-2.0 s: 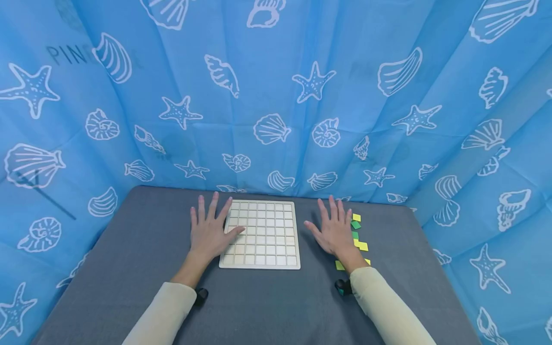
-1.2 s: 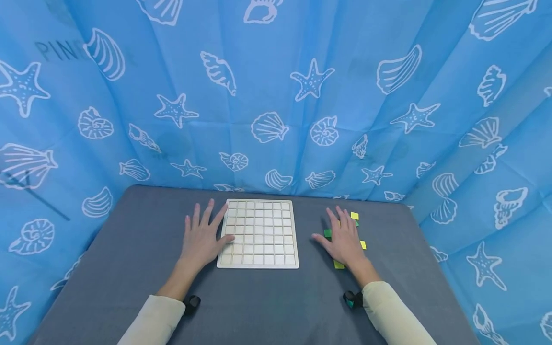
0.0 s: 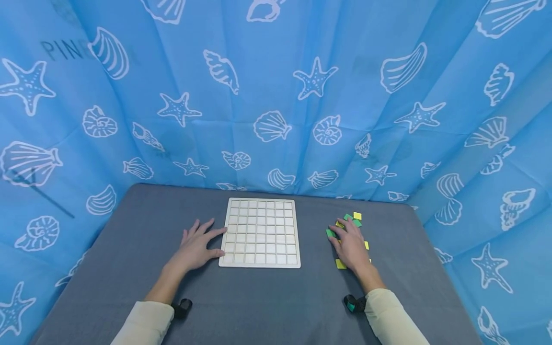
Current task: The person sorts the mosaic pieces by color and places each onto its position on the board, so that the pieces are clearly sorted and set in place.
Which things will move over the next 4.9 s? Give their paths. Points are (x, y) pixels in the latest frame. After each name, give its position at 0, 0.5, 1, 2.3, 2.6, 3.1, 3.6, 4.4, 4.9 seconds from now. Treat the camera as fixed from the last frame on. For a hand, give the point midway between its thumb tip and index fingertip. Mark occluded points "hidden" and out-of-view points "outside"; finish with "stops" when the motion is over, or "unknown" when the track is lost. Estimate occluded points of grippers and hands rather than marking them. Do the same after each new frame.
green square mosaic tile: (330, 233) (332, 234) (327, 232) (298, 222) (288, 223) (267, 224) (249, 228) (232, 235) (230, 237)
right hand: (336, 232) (336, 236) (332, 234) (303, 221) (294, 222) (274, 224) (257, 227) (238, 233) (237, 235)

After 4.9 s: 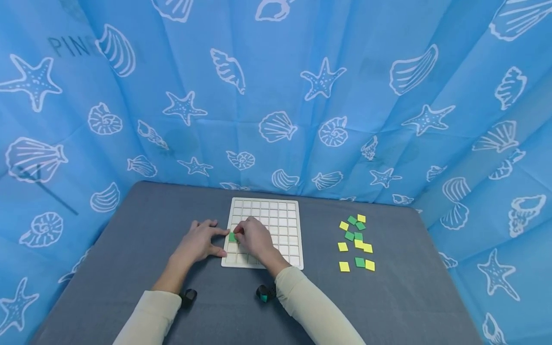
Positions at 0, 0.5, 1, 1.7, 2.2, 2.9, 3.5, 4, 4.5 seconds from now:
right hand: (240, 235) (238, 238) (245, 226) (261, 229) (277, 232) (305, 230) (328, 231) (345, 230) (355, 232)

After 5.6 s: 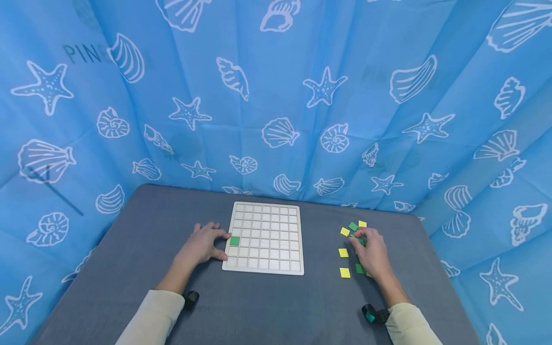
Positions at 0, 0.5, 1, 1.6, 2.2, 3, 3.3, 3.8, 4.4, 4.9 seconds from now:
green square mosaic tile: (352, 237) (340, 231) (322, 229) (302, 232) (284, 236) (258, 238) (250, 240) (244, 240) stops
right hand: (358, 238) (344, 232) (328, 228) (308, 231) (290, 235) (265, 237) (257, 237) (251, 238) stops

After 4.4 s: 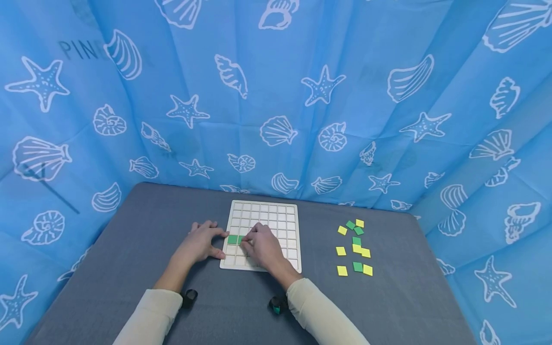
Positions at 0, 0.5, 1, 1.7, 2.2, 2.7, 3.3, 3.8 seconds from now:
right hand: (247, 243) (246, 239) (259, 236) (284, 233) (306, 229) (327, 230) (355, 234) (364, 240)

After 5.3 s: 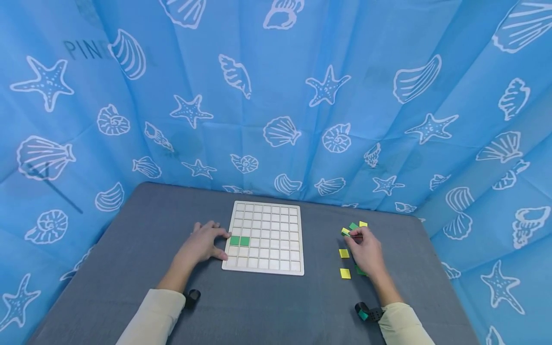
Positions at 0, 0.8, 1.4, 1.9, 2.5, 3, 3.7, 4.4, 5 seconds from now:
green square mosaic tile: (349, 235) (316, 238) (290, 237) (268, 238) (256, 242) stops
right hand: (354, 236) (323, 236) (297, 236) (276, 236) (263, 239) (261, 240) (259, 245) (268, 236) (283, 231)

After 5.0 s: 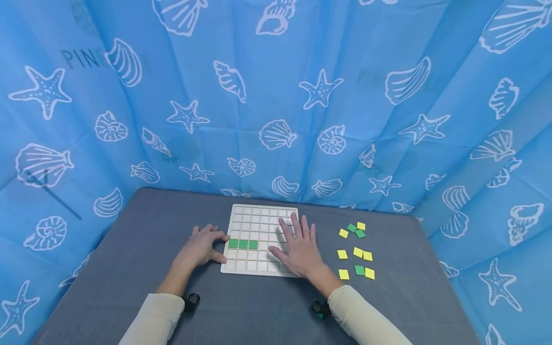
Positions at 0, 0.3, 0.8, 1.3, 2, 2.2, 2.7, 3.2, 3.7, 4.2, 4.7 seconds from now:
green square mosaic tile: (360, 233) (360, 233) (360, 233) (360, 233) (360, 233) (360, 233) (360, 233) (359, 232) (360, 233) (353, 230) (331, 231)
right hand: (280, 233) (291, 232) (313, 233) (338, 229) (364, 231) (365, 232) (369, 233) (368, 235) (368, 236) (362, 235) (339, 230)

